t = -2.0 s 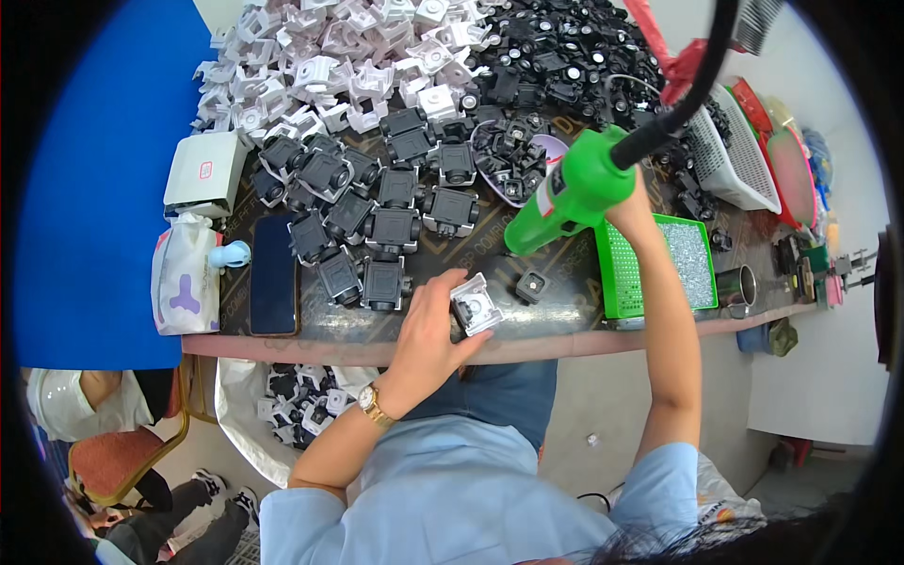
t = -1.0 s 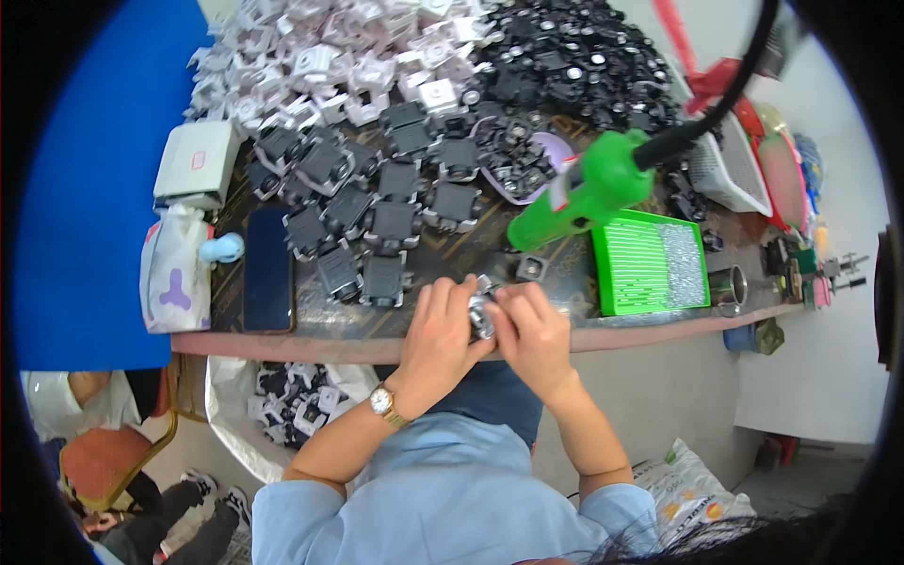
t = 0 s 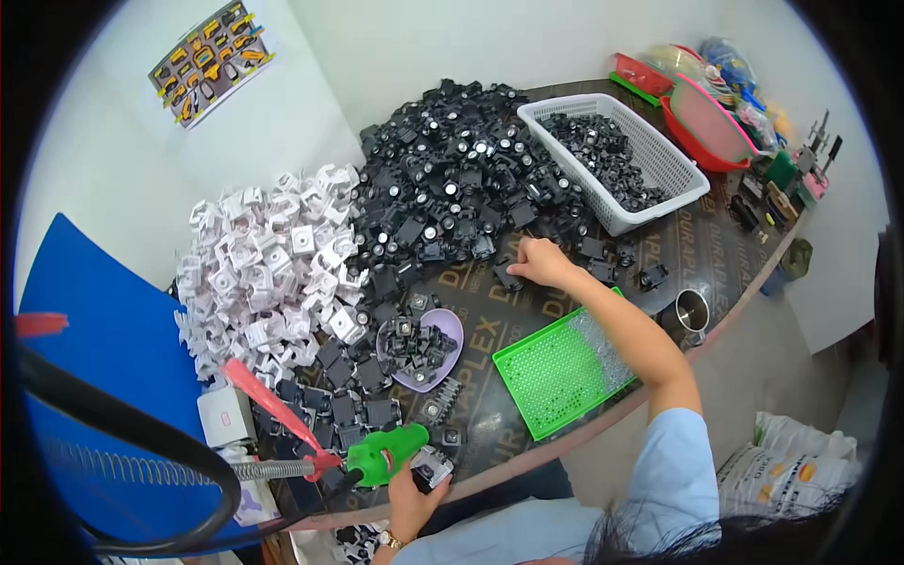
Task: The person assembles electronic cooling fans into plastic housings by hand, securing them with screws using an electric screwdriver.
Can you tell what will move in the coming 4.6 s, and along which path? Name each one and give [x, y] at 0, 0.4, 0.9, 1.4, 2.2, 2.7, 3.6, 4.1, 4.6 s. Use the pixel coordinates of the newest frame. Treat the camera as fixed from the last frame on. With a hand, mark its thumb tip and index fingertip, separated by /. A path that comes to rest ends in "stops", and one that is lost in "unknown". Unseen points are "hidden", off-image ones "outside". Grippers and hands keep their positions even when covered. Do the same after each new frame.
white plastic housing: [431, 468] [431, 460] [417, 475] [414, 474] [413, 478] [333, 428] stops
black plastic cover plate: [507, 274] [519, 293] [428, 466] [425, 467] [422, 470] [338, 413] stops
small black square insert: [452, 436] [452, 436] [452, 436] [452, 436] [452, 436] [452, 436] [466, 439] [465, 441] [464, 451]
left hand: [450, 480]/[416, 449] [446, 478]/[406, 438] [450, 478]/[400, 433] [451, 476]/[407, 434] [449, 480]/[433, 458] [311, 359]/[297, 350] [440, 474]/[418, 438] [459, 447]/[451, 418] [470, 456]/[459, 431]
right hand: [508, 275]/[520, 267] [518, 312]/[514, 280] [452, 478]/[437, 460] [451, 479]/[439, 459] [456, 482]/[450, 453] [507, 434]/[500, 427] [480, 443]/[472, 419] [489, 444]/[473, 419] [482, 440]/[480, 433]

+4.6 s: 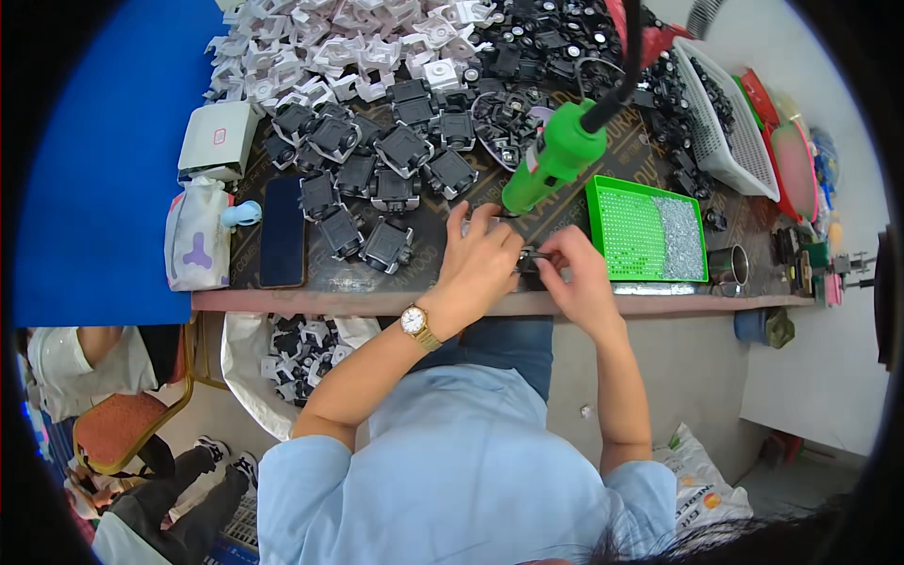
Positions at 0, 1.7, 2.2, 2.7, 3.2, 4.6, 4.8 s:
white plastic housing: hidden [473, 234] [486, 264] [485, 262] [491, 258] [474, 283] [477, 287]
small black square insert: [527, 261] [470, 254] [473, 257] [476, 260] [479, 263] [461, 287] [462, 290]
left hand: [506, 279]/[516, 243] [480, 272]/[467, 217] [486, 293]/[477, 238] [484, 292]/[477, 235] [483, 287]/[476, 234] [468, 318]/[462, 252] [470, 322]/[462, 260]
right hand: [539, 262]/[545, 252] [478, 256]/[482, 251] [515, 256]/[518, 248] [511, 260]/[515, 250] [566, 172]/[568, 166] [513, 293]/[510, 269] [506, 292]/[502, 271]

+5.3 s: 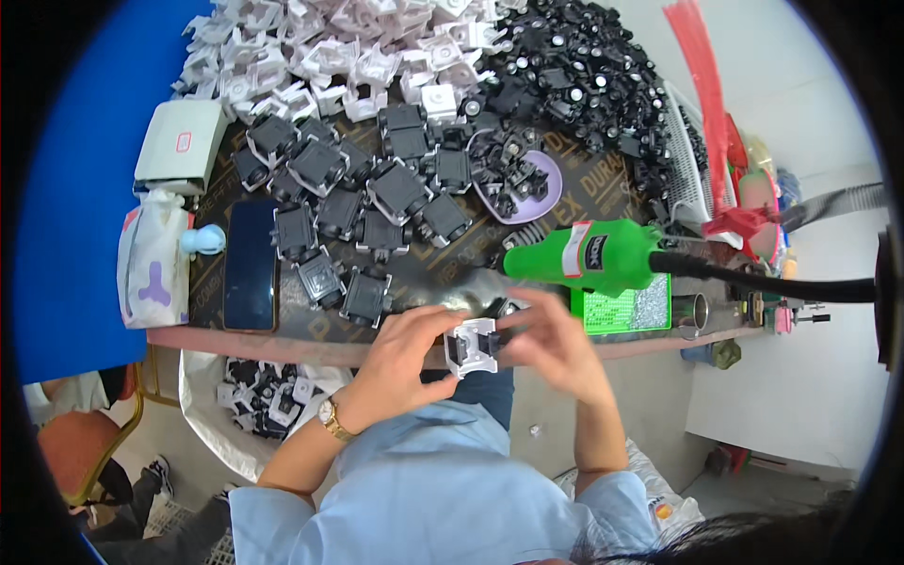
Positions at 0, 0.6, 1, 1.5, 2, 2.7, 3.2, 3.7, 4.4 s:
white plastic housing: [472, 346] [466, 327] [463, 312] [459, 311] [450, 319] [451, 317] [452, 316] [455, 338] [323, 234]
black plastic cover plate: hidden [515, 98] [535, 172] [557, 303] [470, 314] [469, 312] [470, 311] [473, 332] [301, 223]
left hand: [452, 375]/[462, 318] [451, 359]/[446, 304] [446, 345]/[441, 291] [448, 341]/[439, 287] [453, 345]/[445, 288] [454, 345]/[447, 279] [453, 343]/[439, 277] [453, 363]/[448, 326] [279, 65]/[268, 63]
right hand: [518, 336]/[515, 290] [506, 103]/[520, 91] [573, 266]/[570, 240] [555, 336]/[560, 306] [490, 347]/[474, 314] [475, 345]/[475, 320] [476, 345]/[477, 324] [484, 359]/[500, 327] [481, 338]/[487, 339]

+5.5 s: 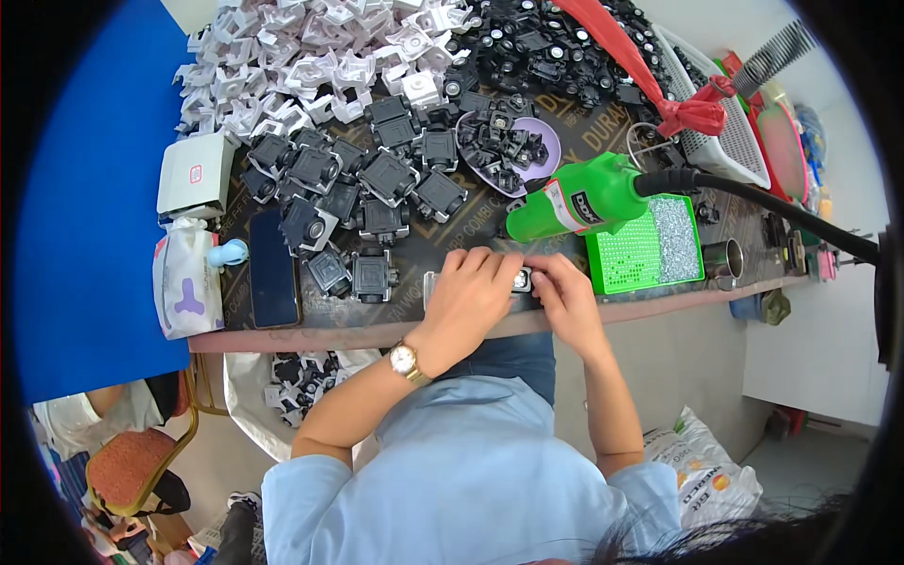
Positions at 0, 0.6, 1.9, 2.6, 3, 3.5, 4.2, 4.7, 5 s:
white plastic housing: [432, 290] [432, 290] [467, 268] [472, 271] [476, 273] [474, 278] [477, 288] [475, 278] [482, 288]
small black square insert: hidden hidden [498, 283] hidden hidden [520, 278] stops
left hand: [504, 301]/[516, 259] [507, 302]/[521, 257] [466, 301]/[451, 235] [464, 299]/[462, 241] [467, 300]/[470, 247] [492, 315]/[465, 233] [490, 314]/[472, 267] stops
right hand: [538, 274]/[525, 262] [526, 284]/[526, 273] [500, 279]/[510, 272] [491, 289]/[495, 285] [494, 295]/[501, 294] [553, 171]/[554, 154] [504, 271]/[510, 268] [489, 293]/[497, 276] [556, 158]/[559, 147]

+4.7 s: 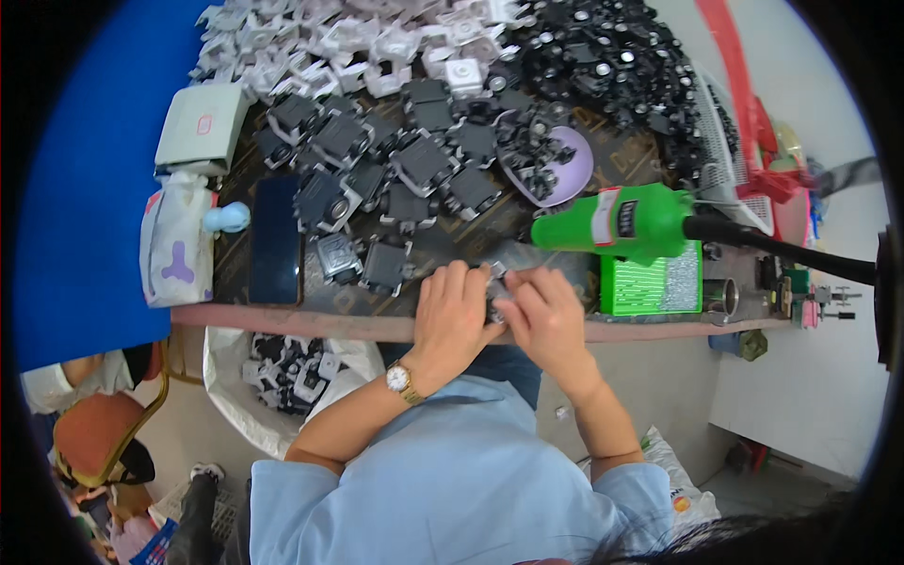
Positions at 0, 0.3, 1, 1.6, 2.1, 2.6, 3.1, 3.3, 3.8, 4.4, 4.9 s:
white plastic housing: [496, 287] [499, 299] [498, 300] [479, 292] [469, 298] [472, 290] hidden hidden hidden [251, 129] [251, 129]
black plastic cover plate: hidden hidden [600, 169] [578, 284] [489, 294] [487, 286] [262, 84] [260, 132] [249, 120] stops
white plastic housing: hidden hidden hidden hidden hidden hidden hidden hidden [257, 63] [483, 299] [483, 299]
left hand: [496, 319]/[488, 270] [499, 320]/[483, 273] [498, 320]/[485, 269] [475, 323]/[465, 255] [472, 328]/[466, 266] [460, 320]/[466, 262] [279, 101]/[251, 83] [262, 154]/[242, 131] [259, 66]/[252, 68] [465, 335]/[477, 313] [474, 333]/[473, 259]
right hand: [500, 301]/[511, 285] [584, 175]/[589, 165] [609, 171]/[610, 165] [567, 301]/[580, 266] [498, 332]/[495, 300] [537, 320]/[547, 297] [559, 297]/[562, 295] [557, 299]/[560, 298] [573, 294]/[573, 283] [563, 295]/[556, 272] [543, 302]/[525, 288]

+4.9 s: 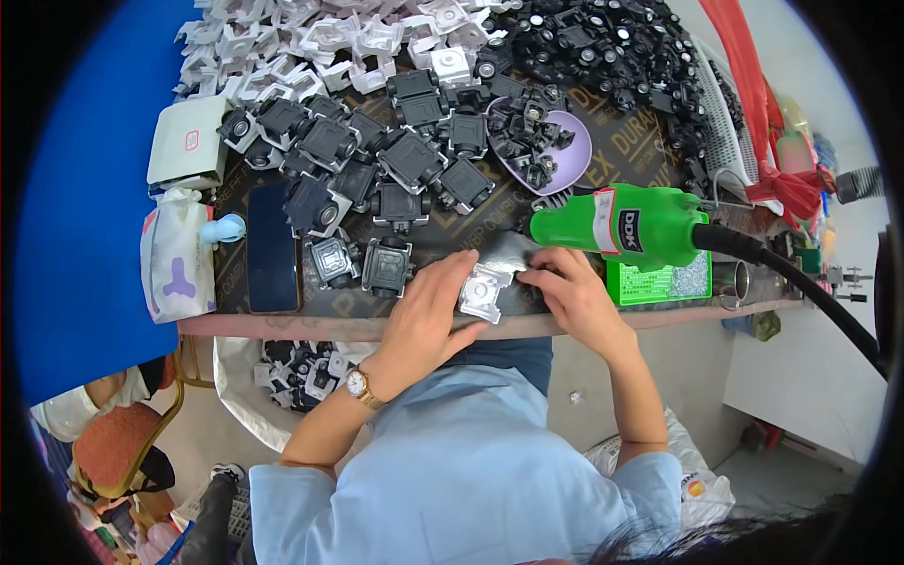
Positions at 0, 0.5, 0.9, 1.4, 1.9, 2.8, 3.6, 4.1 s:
small black square insert: [525, 290] [502, 278] [489, 292] [482, 302] [479, 299] [473, 293] hidden hidden
small black square insert: hidden hidden hidden hidden [569, 142] [521, 283] [509, 289] [504, 288]
left hand: [478, 326]/[471, 253] [480, 326]/[475, 251] [485, 326]/[476, 263] [494, 328]/[479, 269] [497, 322]/[479, 282] [495, 324]/[476, 259] [496, 327]/[479, 268] [497, 330]/[480, 273]
right hand: [548, 291]/[529, 278] [506, 281]/[516, 271] [493, 287]/[500, 281] [511, 299]/[508, 284] [567, 152]/[570, 131] [526, 300]/[527, 278] [523, 302]/[518, 288] [506, 277]/[519, 275]

